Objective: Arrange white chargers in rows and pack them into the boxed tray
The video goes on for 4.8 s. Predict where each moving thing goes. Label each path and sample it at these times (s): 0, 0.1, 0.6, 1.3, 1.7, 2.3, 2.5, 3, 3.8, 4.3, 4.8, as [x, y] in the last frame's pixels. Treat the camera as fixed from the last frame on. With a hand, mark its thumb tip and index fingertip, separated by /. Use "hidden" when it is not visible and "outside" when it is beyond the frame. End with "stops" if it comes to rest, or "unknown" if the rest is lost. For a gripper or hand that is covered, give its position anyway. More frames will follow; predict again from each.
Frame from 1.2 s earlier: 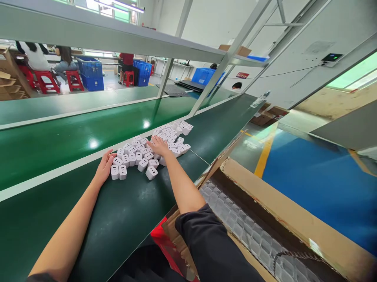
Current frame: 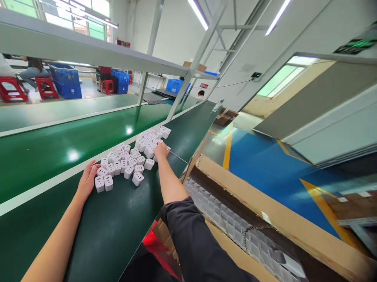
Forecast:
right hand: [158, 147]/[157, 143] [159, 146]/[158, 141] [159, 147]/[163, 146] [157, 149]/[161, 148] [160, 149]/[163, 149] [159, 149]/[162, 150] [161, 148]/[162, 149] [162, 148]/[164, 145] [134, 141]/[134, 140] [127, 146]/[121, 144] [139, 156]/[135, 151]

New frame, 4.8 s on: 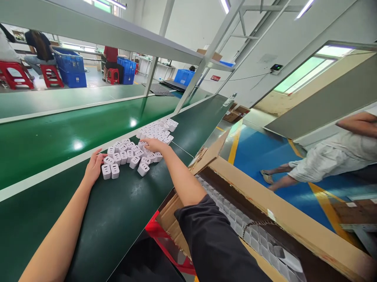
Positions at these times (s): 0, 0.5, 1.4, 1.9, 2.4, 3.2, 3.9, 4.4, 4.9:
white USB charger: [157, 157] [155, 167] [161, 168] [164, 169] [166, 165] [163, 153] [171, 140] [180, 144] [178, 144]
right hand: [144, 148]/[140, 142] [151, 163]/[149, 147] [164, 164]/[164, 153] [170, 172]/[166, 157] [163, 167]/[170, 156] [168, 157]/[165, 149] [177, 143]/[175, 138] [182, 142]/[187, 143] [181, 141]/[184, 142]

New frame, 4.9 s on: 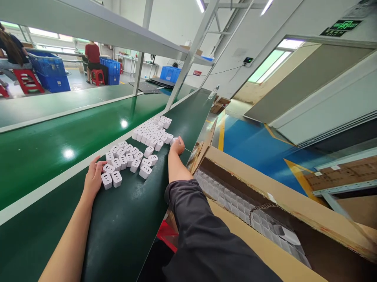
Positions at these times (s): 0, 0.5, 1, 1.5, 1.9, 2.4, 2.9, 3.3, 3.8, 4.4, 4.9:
right hand: [176, 138]/[180, 139] [179, 139]/[183, 140] [176, 138]/[179, 137] [168, 135]/[165, 135] [167, 128]/[161, 131] [163, 125]/[160, 133] [161, 128]/[160, 128] [155, 132]/[160, 126] [149, 138]/[155, 126] [153, 133]/[156, 129] [151, 139]/[154, 136]

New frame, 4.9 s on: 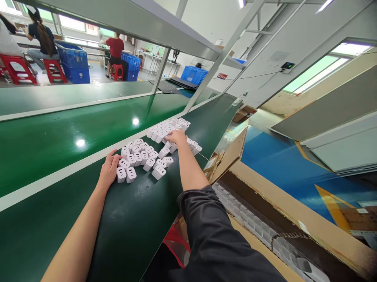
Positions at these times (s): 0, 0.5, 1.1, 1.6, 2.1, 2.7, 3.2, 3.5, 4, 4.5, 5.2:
right hand: [166, 139]/[170, 137] [164, 138]/[169, 139] [164, 143]/[169, 140] [172, 144]/[172, 143] [168, 146]/[166, 141] [162, 144]/[165, 143] [173, 145]/[175, 140] [175, 153]/[175, 147] [169, 147]/[170, 143] [165, 141]/[166, 140] [170, 162]/[162, 150]

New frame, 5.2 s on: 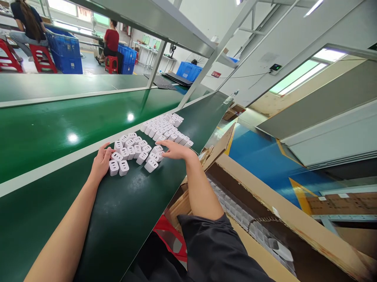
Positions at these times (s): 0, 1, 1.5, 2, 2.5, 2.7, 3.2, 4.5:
white USB charger: [151, 164] [151, 164] [151, 164] [151, 164] [151, 164] [151, 164] [151, 164] [169, 157]
white USB charger: [153, 157] [153, 157] [153, 157] [153, 157] [153, 157] [153, 157] [153, 157] [165, 143]
white USB charger: [160, 154] [169, 147] [173, 144] [178, 140] [179, 138] [179, 140] [179, 140] hidden
white USB charger: [157, 150] [168, 141] [169, 140] [169, 140] [169, 140] hidden hidden hidden
right hand: [162, 155]/[155, 144] [169, 144]/[169, 137] [170, 143]/[178, 137] [175, 144]/[183, 135] [174, 139]/[179, 132] [163, 141]/[162, 135] [153, 151]/[155, 145] [166, 144]/[168, 138]

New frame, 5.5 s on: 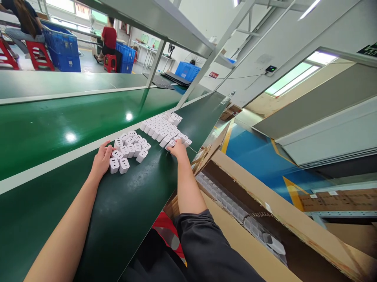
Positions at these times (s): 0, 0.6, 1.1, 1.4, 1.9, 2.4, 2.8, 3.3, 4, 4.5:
white USB charger: [146, 146] [146, 146] [146, 146] [146, 146] [146, 146] [158, 151] [167, 146] [167, 144] hidden hidden
right hand: [167, 146]/[173, 140] [175, 146]/[175, 137] [175, 143]/[179, 135] [171, 145]/[179, 137] [148, 151]/[146, 143] [162, 154]/[157, 149] [170, 147]/[166, 143] [164, 143]/[169, 136] [159, 140]/[164, 133] [160, 140]/[164, 133]

